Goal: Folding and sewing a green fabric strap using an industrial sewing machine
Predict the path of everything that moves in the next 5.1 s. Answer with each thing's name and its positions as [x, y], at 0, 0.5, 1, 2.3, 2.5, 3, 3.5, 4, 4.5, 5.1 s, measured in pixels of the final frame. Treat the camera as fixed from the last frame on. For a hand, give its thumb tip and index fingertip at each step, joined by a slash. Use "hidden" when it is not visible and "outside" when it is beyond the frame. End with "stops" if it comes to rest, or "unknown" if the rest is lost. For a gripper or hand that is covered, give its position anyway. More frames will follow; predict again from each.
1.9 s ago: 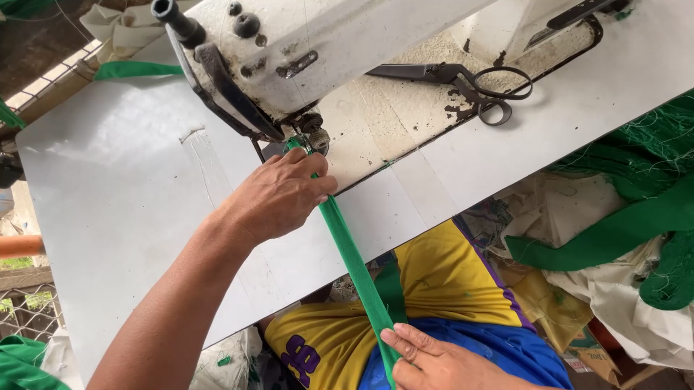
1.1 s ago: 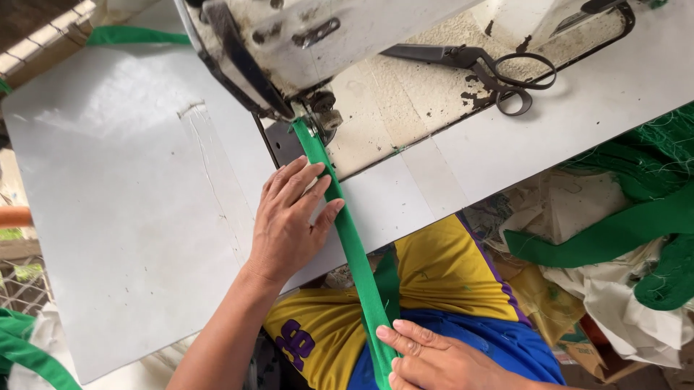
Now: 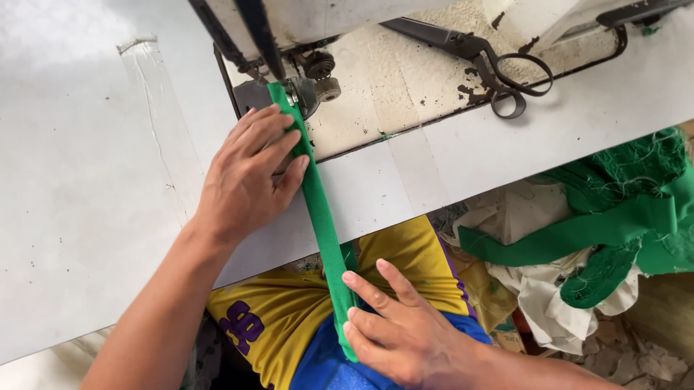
green fabric strap: [320, 214] [327, 220] [325, 218] [311, 191] [316, 193] [307, 171] [295, 171] [304, 176] [293, 168] [303, 170]
left hand: [304, 156]/[298, 136] [318, 208]/[306, 182] [320, 216]/[309, 187] [311, 184]/[295, 167] [324, 200]/[301, 179] [313, 184]/[300, 159] [278, 144]/[276, 155] [281, 180]/[297, 175] [281, 169]/[299, 158] [263, 133]/[283, 112]
right hand: [352, 334]/[353, 337] [366, 334]/[360, 331] [365, 332]/[362, 327] [347, 272]/[335, 263] [349, 268]/[337, 261] [327, 237]/[319, 228] [312, 184]/[304, 185] [321, 208]/[316, 201] [294, 171]/[300, 171] [316, 142]/[299, 129]

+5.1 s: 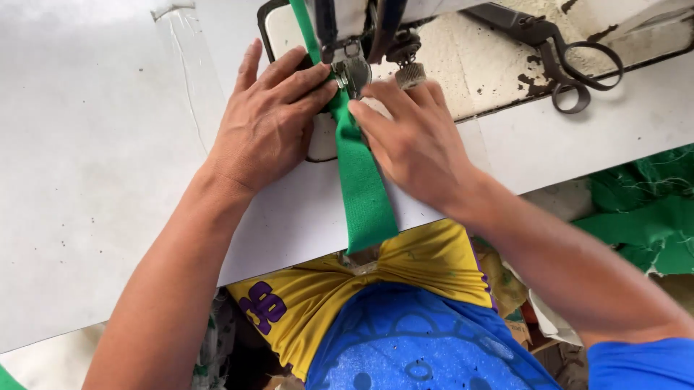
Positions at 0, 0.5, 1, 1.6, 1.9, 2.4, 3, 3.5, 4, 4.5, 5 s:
green fabric strap: [351, 152] [355, 177] [368, 218] [371, 221] [369, 219] [374, 230] [368, 218] [373, 225] [371, 230] [379, 222] [388, 242]
left hand: [311, 109]/[333, 87] [268, 136]/[288, 102] [384, 309]/[373, 317] [396, 334]/[381, 329] [392, 340]/[374, 316] [404, 356]/[397, 357] [387, 350]/[384, 354] [405, 359]/[402, 352] [412, 361]/[397, 352] [426, 369]/[394, 374] [377, 196]/[355, 228]
right hand: [370, 122]/[354, 108] [370, 272]/[367, 259] [400, 364]/[399, 345] [410, 331]/[408, 329] [401, 330]/[417, 331] [407, 351]/[422, 361] [405, 336]/[412, 340] [411, 351]/[411, 355] [425, 365]/[397, 350] [417, 360]/[402, 340] [413, 329]/[402, 327]

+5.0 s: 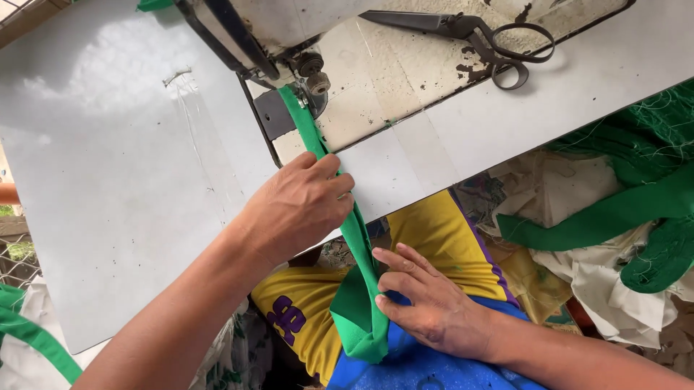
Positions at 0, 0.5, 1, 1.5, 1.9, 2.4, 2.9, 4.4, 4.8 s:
green fabric strap: [354, 227] [351, 230] [352, 227] [352, 226] [352, 230] [337, 201] [339, 208] [342, 212] [338, 208]
left hand: [338, 189]/[322, 217] [341, 192]/[321, 216] [334, 192]/[324, 218] [337, 195]/[324, 217] [343, 198]/[331, 217] [294, 147]/[311, 158] [307, 133]/[301, 155] [309, 149]/[300, 171] [314, 148]/[308, 160]
right hand: [388, 305]/[378, 304] [388, 302]/[381, 303] [388, 313]/[390, 316] [396, 307]/[384, 301] [389, 313]/[377, 308] [383, 289]/[383, 300] [385, 299]/[385, 309] [381, 303]/[384, 313] [373, 304]/[375, 317]

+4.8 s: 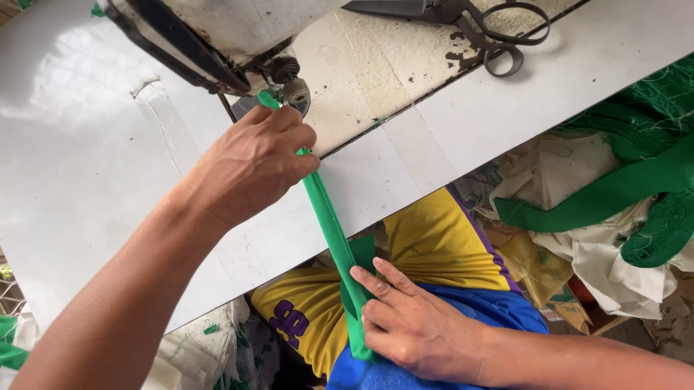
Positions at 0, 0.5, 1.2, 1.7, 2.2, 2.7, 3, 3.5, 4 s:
green fabric strap: [329, 220] [329, 222] [317, 199] [320, 204] [324, 214] [320, 211] [327, 202] [322, 197] [308, 180]
left hand: [298, 157]/[293, 172] [314, 190]/[306, 169] [299, 156]/[294, 141] [308, 178]/[299, 164] [300, 192]/[307, 178] [297, 176]/[304, 184] [329, 200]/[309, 184] [328, 201]/[316, 182] [298, 153]/[286, 134]
right hand: [373, 318]/[376, 330] [374, 323]/[380, 334] [354, 281]/[347, 284] [359, 274]/[349, 272] [354, 279]/[344, 276] [360, 288]/[345, 280] [370, 274]/[361, 271] [360, 281]/[345, 272] [327, 225]/[317, 217]

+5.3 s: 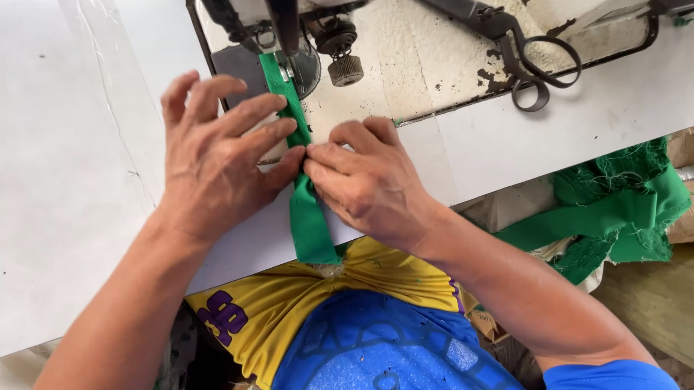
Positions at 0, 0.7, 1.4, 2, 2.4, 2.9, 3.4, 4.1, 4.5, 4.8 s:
green fabric strap: [303, 168] [297, 158] [325, 204] [337, 223] [336, 230] [337, 233] [331, 234] [333, 254] [330, 255] [327, 265]
left hand: [306, 139]/[289, 126] [278, 90]/[267, 69] [381, 344]/[351, 313] [372, 359]/[369, 324] [324, 340]/[342, 339] [360, 355]/[355, 350] [348, 352]/[342, 351] [360, 374]/[361, 373] [370, 382]/[356, 371] outside/[349, 385]
right hand: [305, 162]/[308, 161] [323, 157]/[306, 136] [361, 363]/[368, 355] [384, 333]/[377, 321] [370, 330]/[382, 336] [371, 336]/[386, 343] [365, 345]/[380, 349] [372, 371]/[372, 370] [374, 374]/[356, 377] [366, 376]/[360, 369]

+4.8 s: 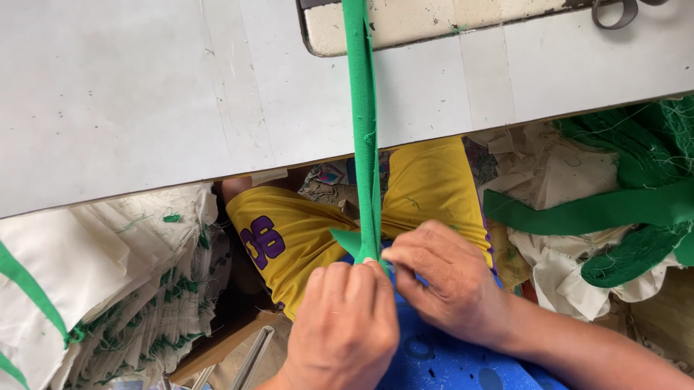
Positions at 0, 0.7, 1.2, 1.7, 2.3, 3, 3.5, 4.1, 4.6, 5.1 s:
green fabric strap: [367, 146] [391, 144] [391, 142] [390, 140] [393, 143] [382, 131] [390, 130] [393, 133] [388, 132] [386, 134]
left hand: [379, 265]/[372, 265] [385, 109]/[355, 122] [388, 101]/[356, 120] [382, 106]/[364, 123] [376, 99]/[365, 123] [358, 36]/[354, 33] [371, 23]/[372, 35] outside/[364, 29] [382, 64]/[381, 39] [388, 103]/[380, 78]
right hand: [389, 261]/[385, 254] [403, 254]/[399, 246] [408, 250]/[405, 247] [408, 245]/[411, 243] [406, 243]/[413, 239] [399, 245]/[390, 239] [397, 251]/[392, 245] [399, 256]/[387, 244] stops

